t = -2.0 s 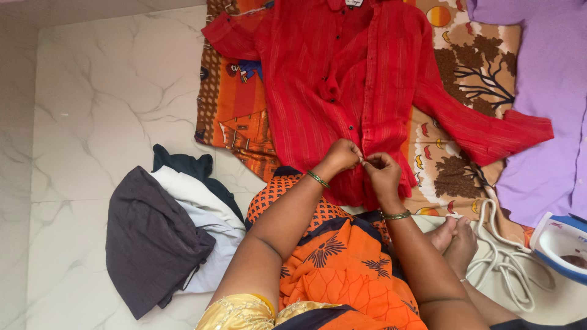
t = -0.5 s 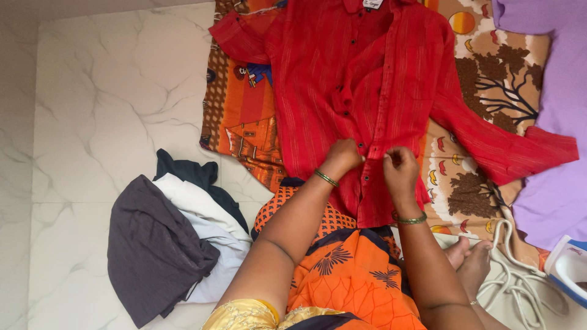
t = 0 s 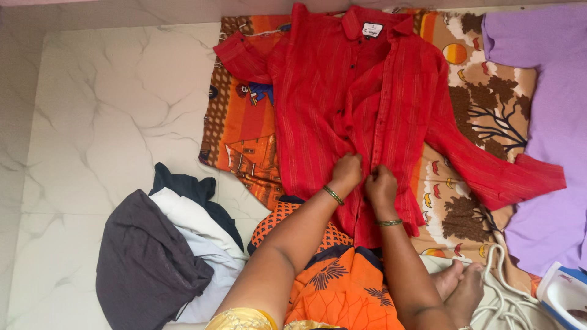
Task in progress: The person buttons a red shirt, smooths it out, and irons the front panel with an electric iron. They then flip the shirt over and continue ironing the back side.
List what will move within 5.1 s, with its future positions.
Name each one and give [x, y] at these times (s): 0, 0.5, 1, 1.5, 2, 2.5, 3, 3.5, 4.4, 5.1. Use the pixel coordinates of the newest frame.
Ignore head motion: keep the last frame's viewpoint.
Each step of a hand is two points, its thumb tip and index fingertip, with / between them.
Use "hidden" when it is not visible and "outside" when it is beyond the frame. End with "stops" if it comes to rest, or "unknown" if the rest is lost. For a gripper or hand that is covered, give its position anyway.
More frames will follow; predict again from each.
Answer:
left hand: [358, 167]/[357, 162] [357, 168]/[359, 165] [364, 167]/[366, 165] [376, 175]/[374, 173] [377, 173]/[376, 171] [375, 173]/[374, 171] [372, 175]/[367, 179] [367, 182]/[358, 175] [348, 152]/[350, 150] [364, 159]/[363, 157]
right hand: [372, 174]/[375, 172] [376, 175]/[376, 169] [386, 172]/[393, 166] [393, 178]/[397, 163] [388, 173]/[396, 170] [381, 176]/[386, 171] [374, 179]/[376, 173] [380, 179]/[385, 174] [380, 154]/[382, 152] [368, 162]/[374, 156]

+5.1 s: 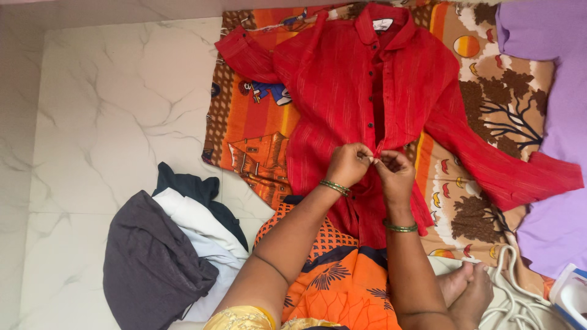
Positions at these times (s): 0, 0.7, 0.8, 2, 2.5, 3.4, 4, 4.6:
red striped long-sleeved shirt: [365, 124] [366, 124] [366, 124] [364, 125] [358, 125] [360, 128] [370, 147] [369, 147]
left hand: [371, 156]/[370, 154] [372, 155]/[370, 154] [370, 155]/[369, 154] [368, 168]/[365, 165] [360, 146]/[362, 144] [351, 144]/[352, 143] [378, 170]/[378, 168] [380, 170]/[374, 170]
right hand: [375, 160]/[381, 153] [377, 159]/[382, 153] [377, 160]/[382, 153] [384, 161]/[387, 156] [363, 150]/[365, 139] [375, 150]/[380, 144] [385, 175]/[389, 169] [383, 173]/[387, 168]

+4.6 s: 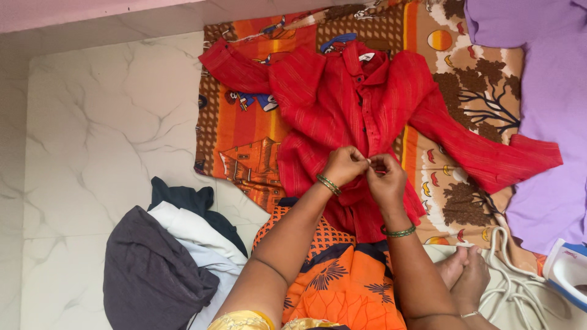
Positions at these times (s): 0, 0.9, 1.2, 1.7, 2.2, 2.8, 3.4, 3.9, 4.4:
left hand: [367, 162]/[360, 162] [370, 161]/[366, 157] [366, 177]/[364, 172] [363, 150]/[364, 140] [350, 148]/[352, 147] [364, 145]/[365, 144] [358, 152]/[359, 149] [363, 155]/[362, 153] [364, 153]/[359, 154]
right hand: [369, 164]/[372, 159] [378, 163]/[375, 162] [375, 150]/[382, 147] [364, 149]/[370, 142] [362, 158]/[359, 146] [373, 150]/[377, 145] [365, 159]/[365, 156] [367, 158]/[369, 154] [367, 158]/[371, 151]

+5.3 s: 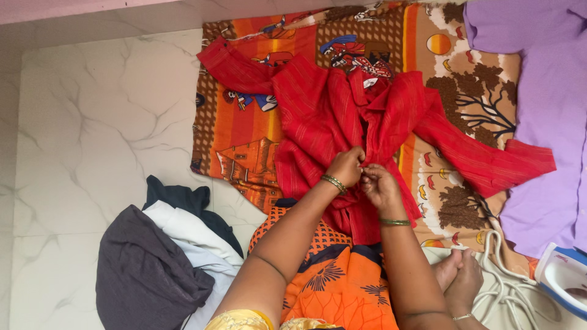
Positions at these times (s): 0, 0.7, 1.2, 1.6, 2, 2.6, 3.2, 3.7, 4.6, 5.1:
left hand: [361, 165]/[360, 158] [351, 145]/[356, 132] [347, 146]/[352, 139] [352, 142]/[353, 140] [370, 138]/[371, 137] [373, 151]/[374, 149] [375, 153]/[372, 152] [378, 156]/[374, 151] [365, 167]/[365, 166] [364, 147]/[369, 137]
right hand: [368, 169]/[369, 165] [354, 145]/[363, 139] [367, 147]/[368, 146] [377, 148]/[379, 143] [385, 146]/[386, 145] [382, 160]/[380, 155] [376, 159]/[378, 159] [384, 163]/[382, 162] [376, 145]/[383, 143] [366, 146]/[375, 142]

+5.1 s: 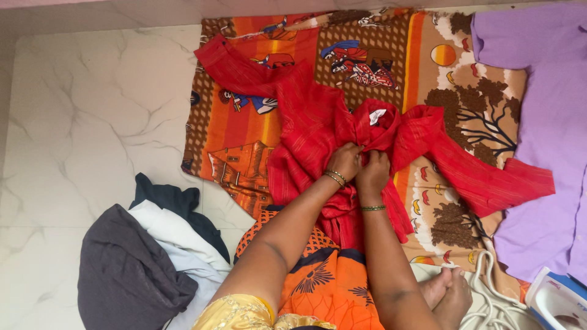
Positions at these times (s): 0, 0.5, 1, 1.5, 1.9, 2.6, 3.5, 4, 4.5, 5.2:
red striped long-sleeved shirt: [346, 159] [347, 159] [348, 161] [348, 160] [347, 161] [346, 162] [352, 164] [353, 179] stops
left hand: [358, 155]/[363, 146] [358, 157]/[361, 150] [356, 161]/[356, 155] [361, 159]/[367, 148] [361, 160]/[367, 149] [367, 154]/[366, 149] [381, 149]/[378, 150] [378, 179]/[375, 181] stops
right hand: [360, 155]/[370, 151] [362, 161]/[369, 158] [377, 163]/[376, 157] [382, 164]/[379, 159] [365, 163]/[374, 161] [371, 165]/[373, 164] [409, 160]/[413, 153] [397, 189]/[400, 174] [396, 185]/[400, 178] [383, 188]/[396, 187]

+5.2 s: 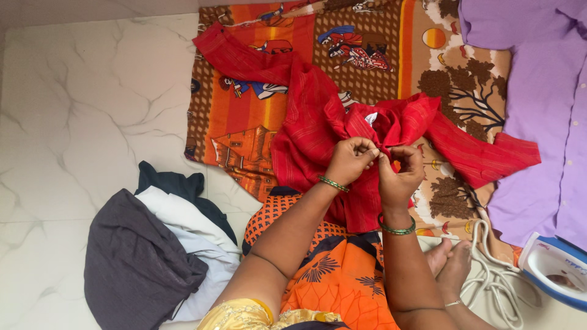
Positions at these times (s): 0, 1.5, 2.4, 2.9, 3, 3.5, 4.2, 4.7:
left hand: [376, 150]/[376, 151] [374, 152]/[372, 152] [374, 151]/[374, 151] [375, 151]/[370, 152] [375, 152]/[368, 152] [364, 149]/[363, 151] [369, 154]/[366, 155] [367, 153]/[367, 149]
right hand: [382, 153]/[393, 151] [382, 153]/[392, 143] [384, 154]/[393, 140] [375, 153]/[383, 140] [375, 152]/[382, 139] [370, 156]/[373, 141] [374, 156]/[378, 152] [381, 156]/[384, 151]

